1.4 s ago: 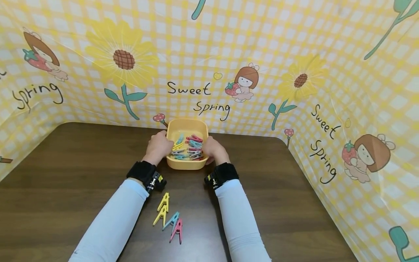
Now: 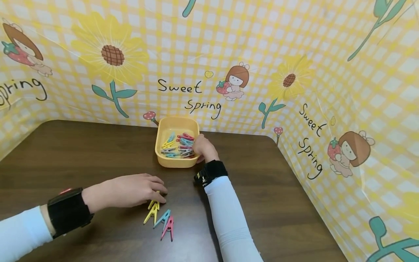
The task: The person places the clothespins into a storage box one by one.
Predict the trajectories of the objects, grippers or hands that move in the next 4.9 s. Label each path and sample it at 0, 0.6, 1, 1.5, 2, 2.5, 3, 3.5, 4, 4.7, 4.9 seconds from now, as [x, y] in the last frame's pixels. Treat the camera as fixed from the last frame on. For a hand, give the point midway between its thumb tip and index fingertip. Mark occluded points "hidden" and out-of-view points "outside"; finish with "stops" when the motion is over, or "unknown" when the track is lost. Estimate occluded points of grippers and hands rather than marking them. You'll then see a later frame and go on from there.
yellow clothespin: [153, 203] [156, 204] [161, 187] [162, 141] hidden hidden hidden hidden hidden hidden hidden
red clothespin: [168, 228] [168, 228] [168, 228] [168, 228] [168, 228] [168, 228] [168, 228] [168, 228] [168, 228] [172, 226] [169, 214]
blue clothespin: [164, 219] [164, 219] [164, 219] [164, 219] [164, 219] [164, 219] [164, 219] [164, 219] [164, 219] [161, 209] [161, 207]
left hand: [151, 200] [152, 204] [158, 186] [163, 141] [163, 136] [165, 138] [167, 140] [174, 136] [176, 174] [168, 229] [166, 218]

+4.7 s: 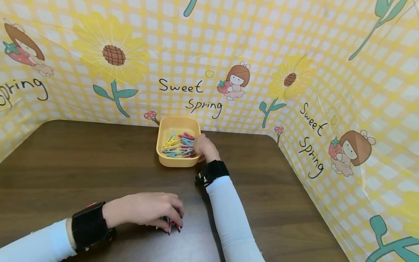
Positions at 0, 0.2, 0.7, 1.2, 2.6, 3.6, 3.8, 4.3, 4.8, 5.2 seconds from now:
red clothespin: [174, 226] [170, 213] [170, 201] [169, 144] hidden [175, 149] stops
blue clothespin: [163, 210] [162, 207] [161, 199] stops
left hand: [170, 229] [168, 217] [169, 203] [169, 148] [168, 148] [175, 153] [179, 171] [164, 197] [159, 201] [158, 206]

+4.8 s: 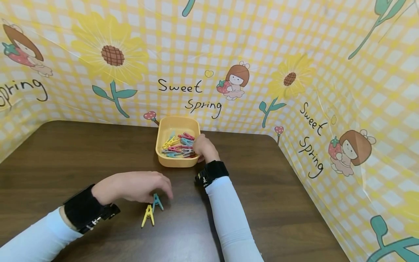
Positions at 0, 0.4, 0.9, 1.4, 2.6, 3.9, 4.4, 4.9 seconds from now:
blue clothespin: [157, 202] [158, 200] [159, 198] [159, 194] [168, 129] [170, 134] stops
left hand: [158, 201] [158, 207] [160, 199] [161, 197] [163, 129] [166, 130] [164, 142] [159, 195]

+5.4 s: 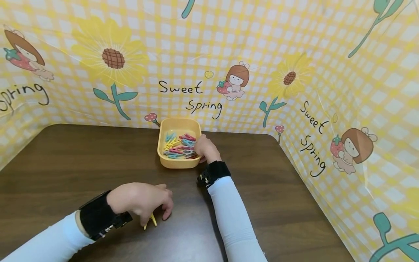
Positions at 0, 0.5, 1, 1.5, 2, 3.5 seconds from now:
yellow clothespin: [149, 219] [155, 212] [157, 209] [156, 209] [161, 208] hidden
left hand: [146, 222] [156, 212] [157, 209] [155, 211] [158, 209] unknown

